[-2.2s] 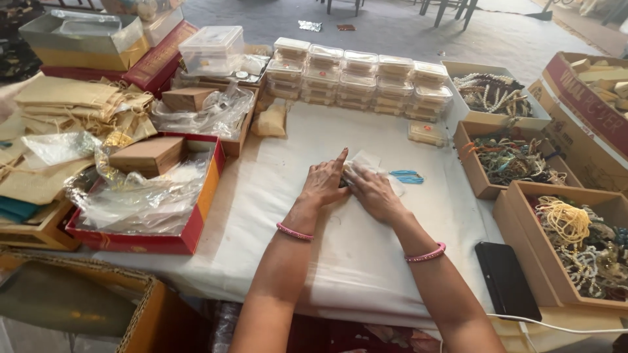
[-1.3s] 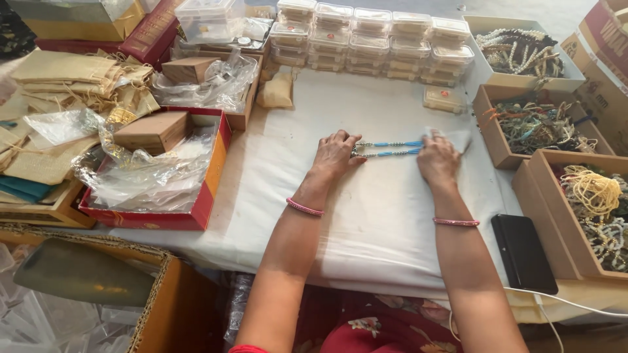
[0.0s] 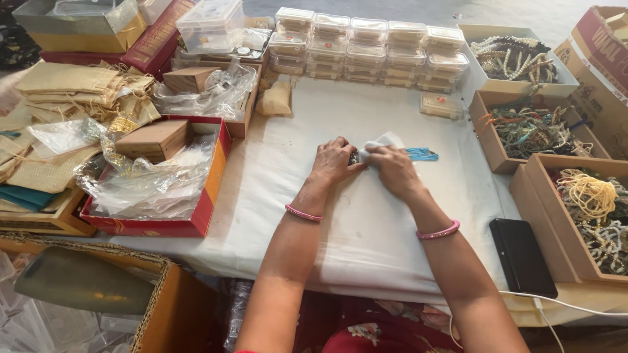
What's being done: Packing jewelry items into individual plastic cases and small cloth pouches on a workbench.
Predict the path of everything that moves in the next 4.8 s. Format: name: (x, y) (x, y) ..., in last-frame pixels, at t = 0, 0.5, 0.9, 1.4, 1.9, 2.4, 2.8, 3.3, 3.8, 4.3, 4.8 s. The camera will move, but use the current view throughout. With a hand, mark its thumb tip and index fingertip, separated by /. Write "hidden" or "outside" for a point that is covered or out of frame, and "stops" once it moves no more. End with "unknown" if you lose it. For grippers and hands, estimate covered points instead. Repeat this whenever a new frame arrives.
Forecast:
blue and silver beaded necklace: (409, 154) (384, 156) (380, 156) (384, 156) (381, 157) (363, 140) (366, 153) (369, 160) (359, 145) (371, 155) (361, 131)
white wiping cloth: (385, 147) (426, 139) (426, 151) (473, 158) stops
left hand: (365, 167)/(354, 152) (364, 168)/(355, 152) (364, 169)/(356, 152) (365, 162)/(354, 149) (372, 165)/(367, 156) (355, 134)/(362, 127) (367, 146)/(372, 147) (377, 154)/(376, 158) (361, 131)/(364, 132) (375, 145)/(375, 153) (353, 123)/(362, 120)
right hand: (379, 164)/(364, 158) (416, 147)/(401, 128) (406, 153)/(395, 156) (403, 149)/(413, 126) (381, 153)/(380, 146) (373, 152)/(377, 146) (374, 158)/(373, 151) (379, 150)/(377, 145) (368, 162)/(368, 157) (385, 142)/(391, 144) (372, 152)/(372, 142)

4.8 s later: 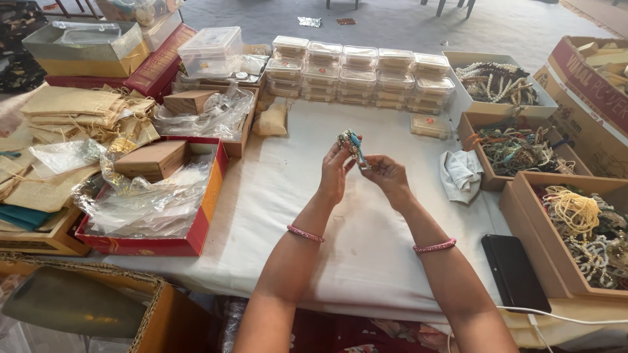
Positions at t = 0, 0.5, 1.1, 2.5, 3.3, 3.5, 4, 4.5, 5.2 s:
blue and silver beaded necklace: (353, 149) (364, 167) (361, 172) (358, 171) (364, 174) (365, 172) (365, 168) (358, 167) (367, 172)
left hand: (346, 142)/(354, 138) (374, 170)/(368, 169) (371, 172)/(369, 170) (354, 156)/(361, 163) (368, 167)/(362, 162) (363, 166)/(357, 162) (362, 164)/(362, 160) (359, 161)/(359, 158) (368, 165)/(369, 161)

